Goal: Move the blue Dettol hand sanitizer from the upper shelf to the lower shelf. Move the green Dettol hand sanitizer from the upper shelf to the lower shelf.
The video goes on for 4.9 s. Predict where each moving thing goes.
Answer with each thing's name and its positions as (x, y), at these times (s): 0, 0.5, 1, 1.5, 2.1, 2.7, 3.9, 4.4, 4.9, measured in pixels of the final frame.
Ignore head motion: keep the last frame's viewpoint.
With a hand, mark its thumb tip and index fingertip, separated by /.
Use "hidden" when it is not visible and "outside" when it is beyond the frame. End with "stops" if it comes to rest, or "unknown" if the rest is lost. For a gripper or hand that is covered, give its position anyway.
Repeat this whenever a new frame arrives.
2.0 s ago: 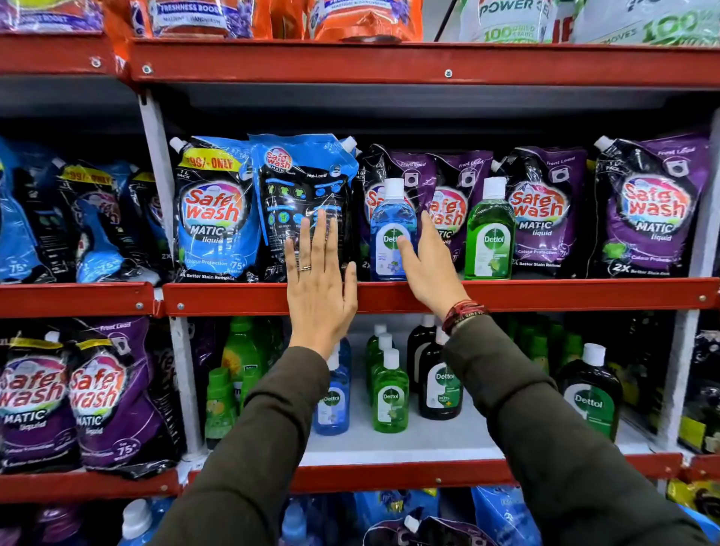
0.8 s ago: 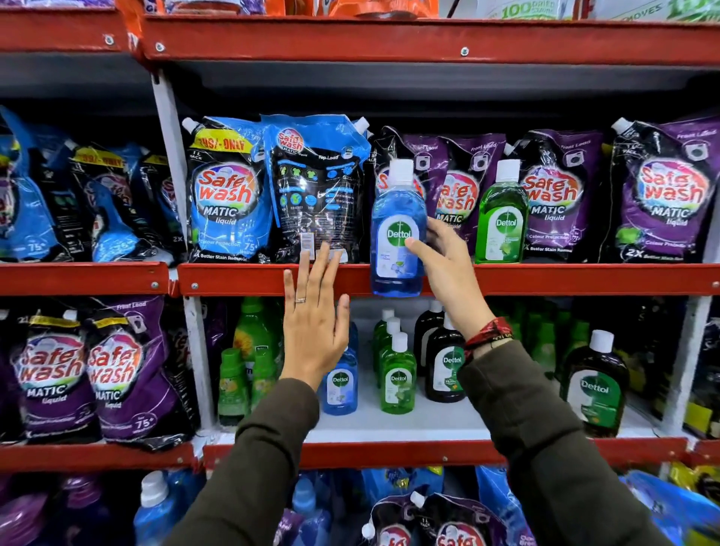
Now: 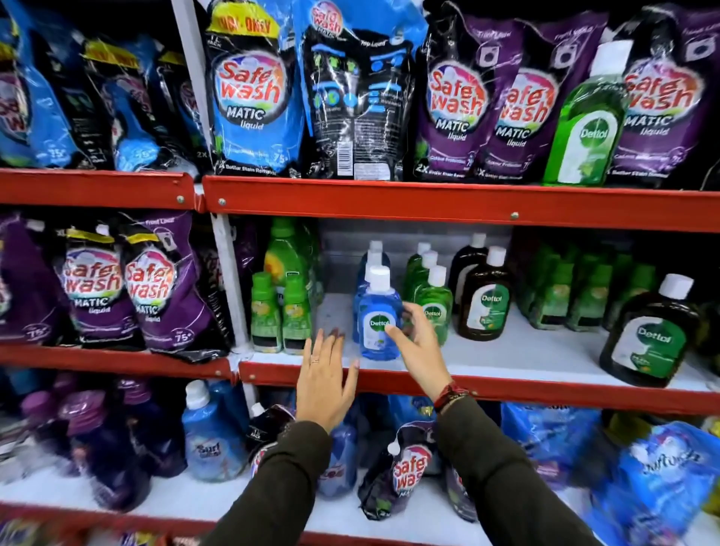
green Dettol bottle: (588, 124) (588, 124) (588, 124) (588, 124) (593, 127) (611, 97) (446, 326) (439, 328) (438, 329)
left hand: (355, 360)/(340, 340) (356, 360)/(340, 336) (354, 358)/(337, 327) (425, 288)/(408, 246) (484, 192)/(466, 140) (483, 194)/(464, 141) (431, 380)/(410, 360) (432, 377)/(407, 364) (433, 381)/(404, 370)
right hand: (392, 330)/(395, 311) (379, 330)/(384, 312) (386, 332)/(396, 305) (471, 276)/(489, 242) (612, 116)/(621, 103) (622, 89)/(609, 87) (451, 327)/(458, 312) (445, 331)/(449, 314) (527, 322)/(541, 304)

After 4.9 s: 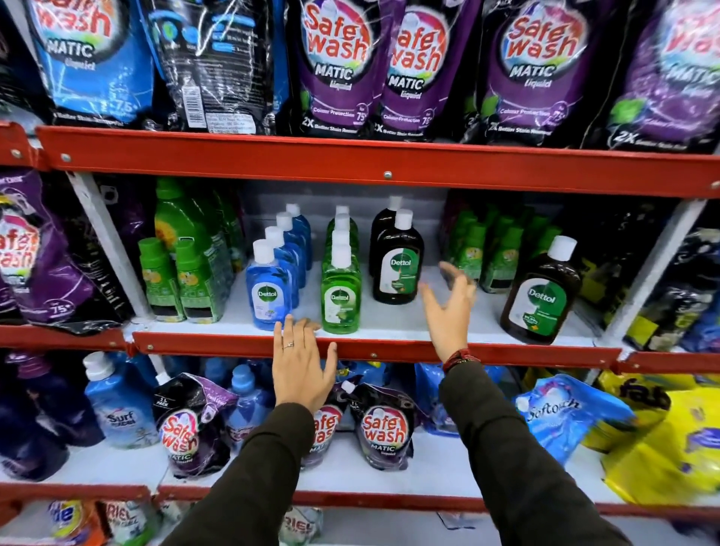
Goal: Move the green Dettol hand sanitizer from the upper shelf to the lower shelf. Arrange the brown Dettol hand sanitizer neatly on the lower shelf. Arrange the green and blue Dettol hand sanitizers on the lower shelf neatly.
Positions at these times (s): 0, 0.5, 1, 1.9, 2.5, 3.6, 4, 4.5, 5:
brown Dettol bottle: (542, 294) (542, 296) (487, 279) (404, 284) stops
left hand: (331, 345)/(309, 335) (332, 345)/(310, 339) (332, 345)/(309, 335) (332, 344)/(316, 326) (418, 290)/(382, 262) (402, 303)/(379, 277) (334, 296)/(314, 275) (326, 290)/(316, 275) (331, 295)/(318, 278)
right hand: (421, 285)/(438, 268) (530, 289)/(581, 280) (479, 282)/(497, 271) (407, 292)/(415, 269) (437, 292)/(434, 277) (425, 296)/(438, 279) (371, 306)/(378, 279) (349, 299)/(354, 288) (341, 304)/(351, 289)

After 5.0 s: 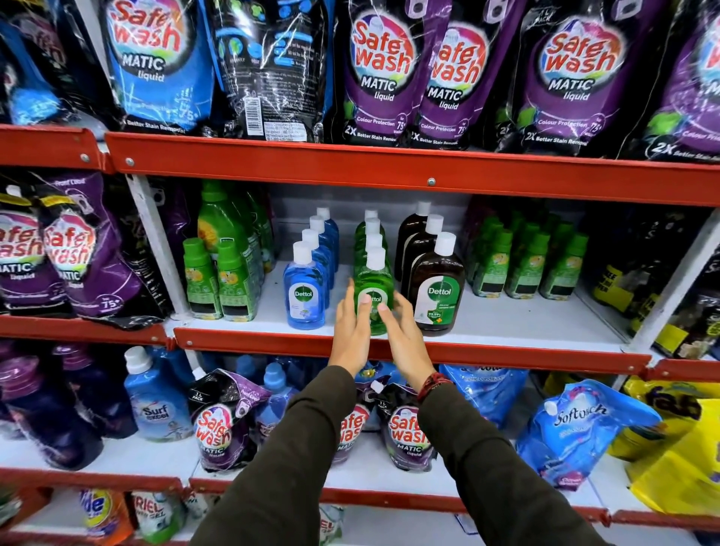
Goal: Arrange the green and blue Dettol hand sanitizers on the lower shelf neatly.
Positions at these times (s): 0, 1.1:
left hand: (367, 296)/(353, 279) (281, 286)/(277, 278)
right hand: (378, 305)/(385, 291) (313, 290)/(325, 284)

